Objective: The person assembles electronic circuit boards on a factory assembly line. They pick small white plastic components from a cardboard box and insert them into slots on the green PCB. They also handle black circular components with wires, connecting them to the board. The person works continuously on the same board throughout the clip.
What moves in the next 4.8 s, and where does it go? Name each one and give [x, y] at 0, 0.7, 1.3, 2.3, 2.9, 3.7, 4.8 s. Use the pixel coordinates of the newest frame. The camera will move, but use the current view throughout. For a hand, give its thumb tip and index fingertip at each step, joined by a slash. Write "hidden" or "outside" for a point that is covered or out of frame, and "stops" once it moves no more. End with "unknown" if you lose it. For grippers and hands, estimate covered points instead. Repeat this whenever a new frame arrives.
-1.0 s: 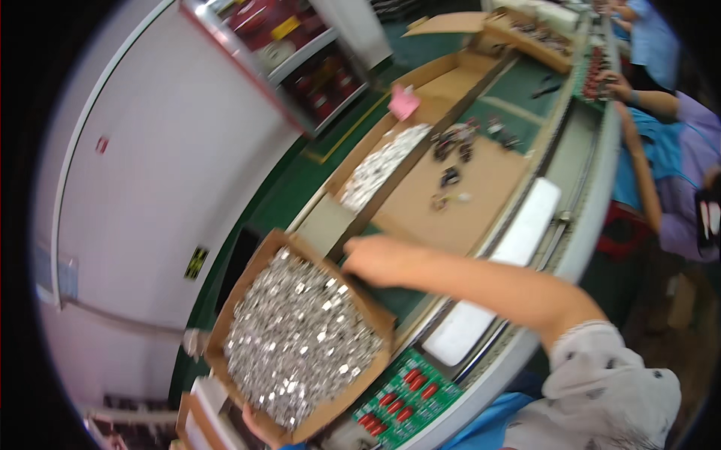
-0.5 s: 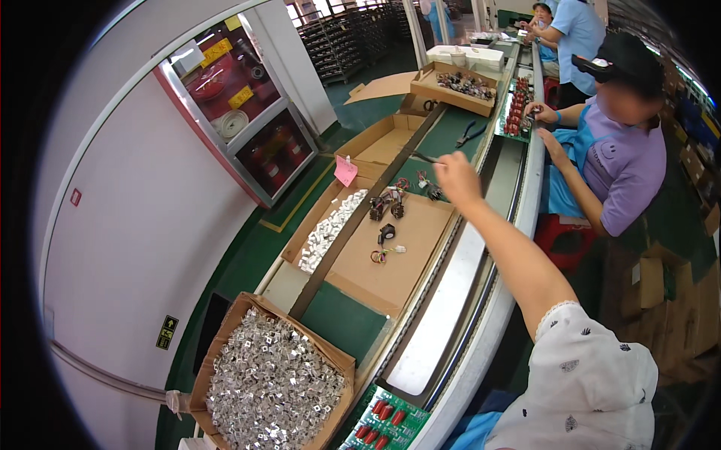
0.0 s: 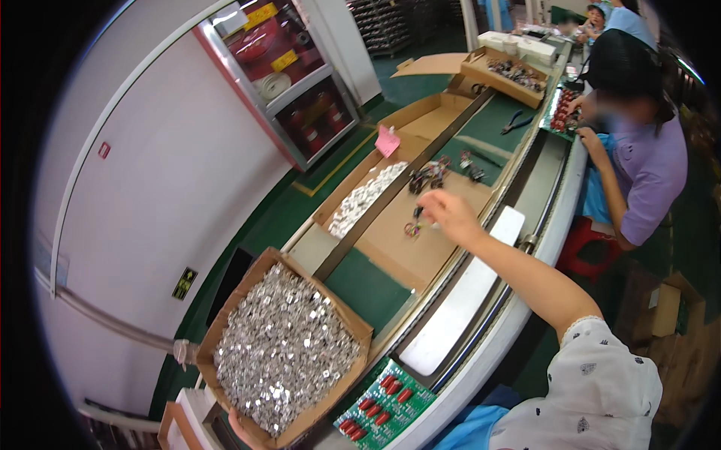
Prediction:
cardboard box of metal terminals: [284, 349] [306, 320] [319, 311] stops
small square metal terminal: hidden hidden hidden outside [345, 437] [343, 443] hidden
left hand: [230, 409]/[237, 392] [251, 383]/[257, 381] [253, 428]/[255, 421] outside/[334, 444] [349, 443]/[343, 438] outside/[338, 442] [320, 342]/[317, 339]
right hand: [423, 200]/[422, 204] [391, 243]/[386, 251] [412, 374]/[400, 363] [363, 430]/[340, 424] [359, 414]/[344, 407] outside [333, 338]/[331, 333]

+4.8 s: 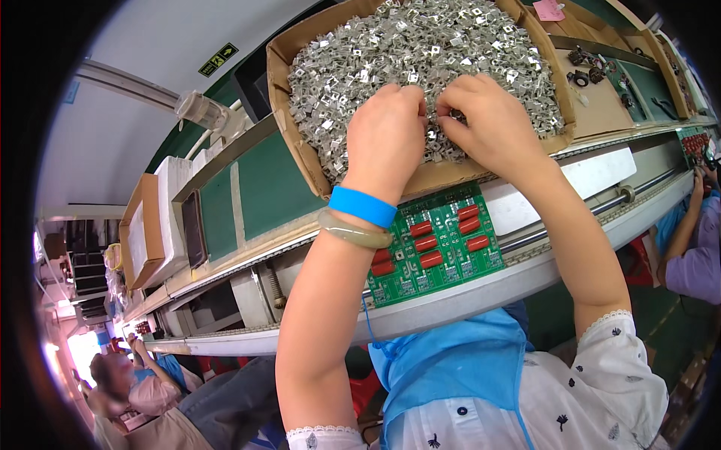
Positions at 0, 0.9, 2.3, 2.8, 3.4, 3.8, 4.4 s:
small square metal terminal: hidden [379, 226] [410, 252] [410, 252] [410, 252] [410, 252] hidden
small square metal terminal: hidden [420, 217] [444, 240] [444, 240] [444, 240] [444, 240] hidden
left hand: [416, 117]/[414, 112] [383, 230]/[384, 214] [401, 206]/[399, 201] [409, 146]/[400, 138] [406, 131]/[399, 129] [394, 133]/[379, 123] [407, 127]/[394, 118]
right hand: [445, 118]/[445, 110] [449, 243]/[430, 223] [466, 119]/[466, 113] [465, 127]/[457, 124] [500, 222]/[494, 207] [495, 233]/[486, 217] [508, 221]/[498, 194]

